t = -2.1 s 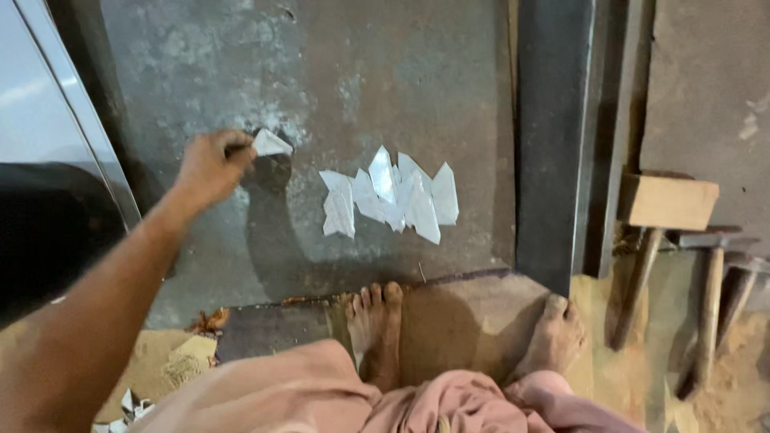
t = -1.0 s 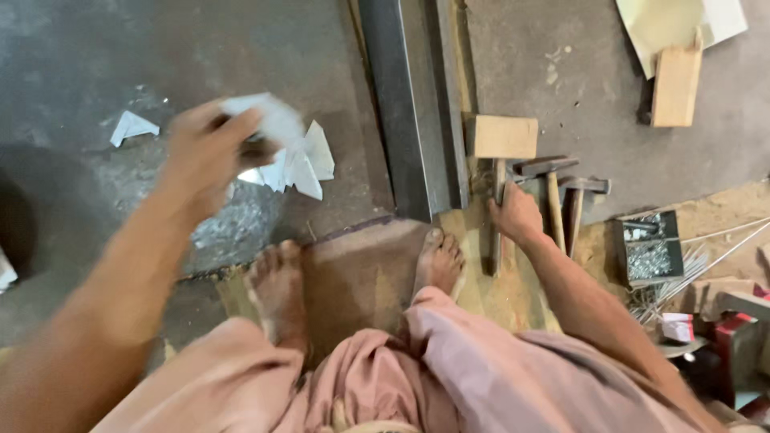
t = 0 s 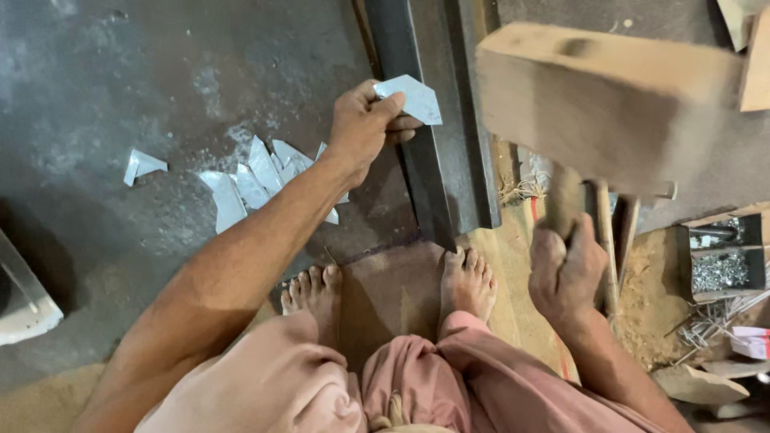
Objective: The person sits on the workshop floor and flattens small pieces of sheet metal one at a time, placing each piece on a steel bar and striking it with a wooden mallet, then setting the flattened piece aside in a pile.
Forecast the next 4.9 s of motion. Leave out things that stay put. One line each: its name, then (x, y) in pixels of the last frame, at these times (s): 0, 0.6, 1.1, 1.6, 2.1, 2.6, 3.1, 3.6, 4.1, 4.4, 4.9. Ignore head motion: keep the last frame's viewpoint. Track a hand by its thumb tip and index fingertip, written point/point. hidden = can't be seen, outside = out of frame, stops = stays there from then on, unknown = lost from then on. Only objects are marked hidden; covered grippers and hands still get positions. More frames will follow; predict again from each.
wooden mallet: (596, 120) (559, 67) (738, 86) (516, 101) (650, 94) (557, 141) (575, 118) (580, 92) (570, 98) (565, 94) (494, 131)
small sheet metal piece: (411, 99) (410, 100) (406, 102) (402, 104) (399, 103) (434, 34) (439, 98) (431, 105) (431, 107) (439, 119) (413, 112)
left hand: (399, 96)/(403, 101) (400, 97)/(403, 100) (400, 98)/(402, 102) (399, 101)/(397, 109) (395, 100)/(394, 106) (417, 52)/(436, 42) (431, 104)/(431, 106) (420, 109)/(419, 115) (424, 111)/(423, 116) (443, 116)/(456, 115) (412, 137)/(409, 90)
right hand: (549, 221)/(541, 229) (549, 204)/(544, 207) (570, 201)/(545, 211) (526, 198)/(509, 222) (544, 187)/(519, 216) (514, 224)/(504, 247) (513, 219)/(515, 213) (509, 197)/(515, 196) (511, 205)/(517, 203) (507, 199)/(514, 198) (496, 223)/(508, 219)

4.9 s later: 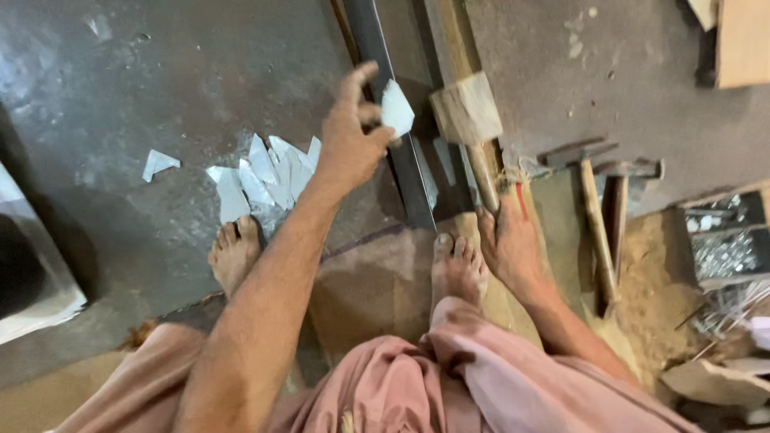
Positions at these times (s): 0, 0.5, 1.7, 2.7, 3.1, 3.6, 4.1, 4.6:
wooden mallet: (469, 120) (531, 71) (517, 62) (612, 93) (478, 91) (568, 111) (552, 100) (546, 107)
small sheet metal piece: (396, 109) (393, 111) (400, 117) (403, 117) (401, 122) (404, 96) (450, 118) (448, 121)
left hand: (391, 128)/(385, 85) (398, 122)/(406, 114) (395, 127)/(400, 118) (395, 129)/(395, 125) (394, 131)/(393, 128) (387, 132)/(385, 106) (413, 112)/(421, 101) (417, 112)/(422, 98)
right hand: (483, 212)/(495, 208) (523, 193)/(522, 210) (528, 178)/(520, 196) (533, 187)/(513, 210) (491, 174)/(484, 204) (535, 194)/(522, 217) (531, 207)/(533, 215) (522, 208)/(530, 214)

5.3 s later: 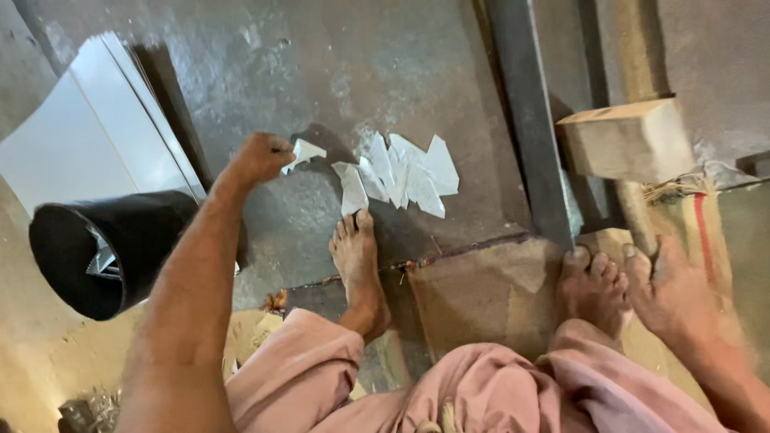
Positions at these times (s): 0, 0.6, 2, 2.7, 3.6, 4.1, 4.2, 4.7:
wooden mallet: (626, 154) (643, 153) outside outside (740, 38) outside outside (678, 51)
small sheet metal piece: (350, 188) (352, 200) (532, 92) (536, 90) (533, 93) (599, 44) (625, 50) (609, 84)
left hand: (300, 152)/(298, 148) (341, 195)/(349, 188) (517, 88)/(526, 91) (517, 87)/(523, 92) (513, 91)/(507, 105) (537, 81)/(557, 54) (573, 71)/(586, 53) (566, 73)/(568, 66)
right hand: (629, 253)/(650, 249) (637, 255)/(655, 254) (700, 229)/(695, 220) outside/(738, 213) (694, 172)/(653, 213) (714, 224)/(686, 251) (714, 224)/(690, 244) (647, 205)/(658, 206)

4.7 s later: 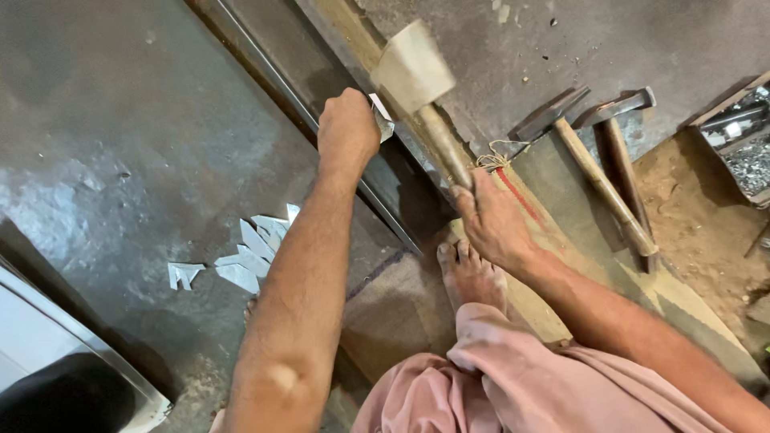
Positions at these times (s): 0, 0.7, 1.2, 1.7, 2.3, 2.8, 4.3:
wooden mallet: (417, 79) (490, 63) (440, 101) (523, 26) (550, 85) (431, 82) (453, 24)
small sheet metal piece: (381, 118) (385, 123) (337, 152) (342, 156) (346, 155) (350, 155) (340, 161)
left hand: (361, 116)/(362, 110) (370, 126)/(379, 113) (341, 175)/(333, 138) (349, 164)/(360, 166) (351, 164)/(362, 160) (353, 167)/(360, 168) (351, 180)/(335, 153)
right hand: (458, 191)/(470, 188) (487, 188)/(494, 189) (485, 198)/(493, 190) (520, 175)/(520, 183) (522, 186)/(514, 203) (479, 187)/(482, 207) (477, 145)/(491, 158)

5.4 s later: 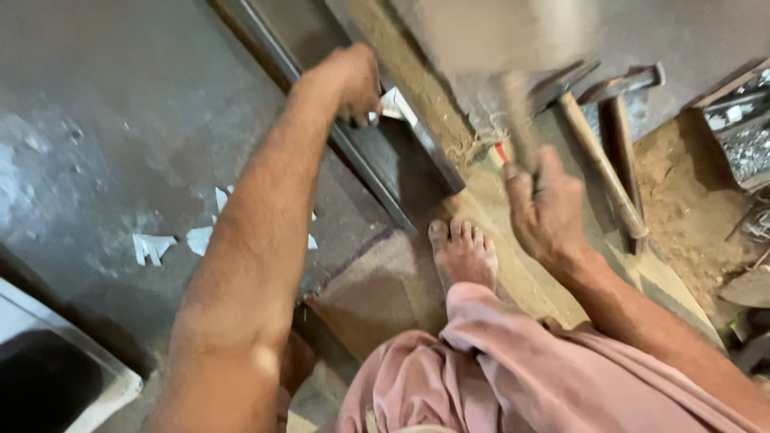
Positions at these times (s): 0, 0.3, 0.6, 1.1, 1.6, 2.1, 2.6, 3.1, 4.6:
wooden mallet: (505, 36) (479, 69) (422, 143) (444, 127) (443, 129) (433, 134) (444, 97) (380, 78) (439, 128)
small sheet metal piece: (396, 106) (390, 110) (207, 172) (169, 231) stops
small sheet metal piece: (199, 239) (199, 239) (199, 239) (216, 248) (217, 242) (268, 200) (323, 129) (336, 132) (318, 129)
left hand: (373, 106)/(364, 101) (371, 107)/(366, 92) (196, 187)/(191, 180) (211, 258)/(219, 230) (227, 255)/(220, 238) (285, 207)/(286, 196) (332, 138)/(320, 107) (334, 136)/(339, 114) (326, 123)/(328, 120)
right hand: (507, 170)/(517, 170) (497, 181)/(510, 181) (475, 219)/(490, 207) (479, 212)/(500, 200) (477, 212)/(496, 204) (477, 218)/(489, 202) (481, 204)/(487, 216) (470, 200)/(480, 187) (484, 215)/(494, 204)

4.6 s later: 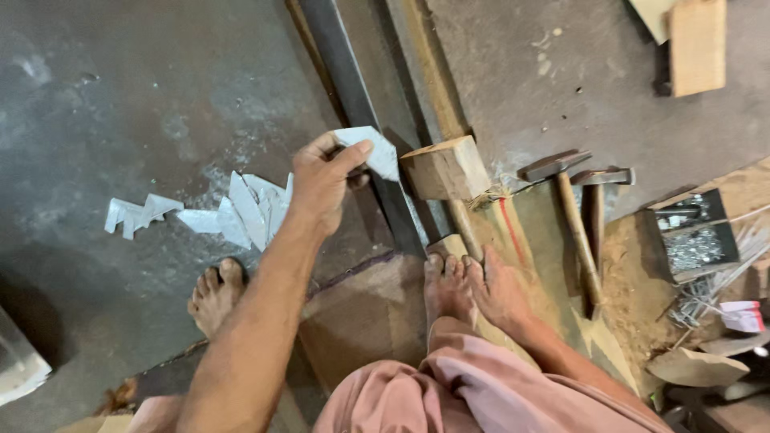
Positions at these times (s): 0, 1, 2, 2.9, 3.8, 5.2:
wooden mallet: (448, 178) (629, 125) (489, 110) (511, 147) (542, 128) (520, 132)
small sheet metal piece: (372, 150) (376, 150) (376, 149) (373, 126) (425, 140) (382, 163)
left hand: (367, 147)/(366, 144) (364, 145)/(367, 152) (362, 146)/(362, 150) (351, 136)/(360, 127) (399, 138)/(400, 135) (377, 171)/(371, 132)
right hand: (472, 263)/(480, 255) (529, 243)/(515, 246) (501, 217)/(487, 237) (502, 228)/(487, 253) (489, 227)/(485, 229) (490, 235)/(496, 215)

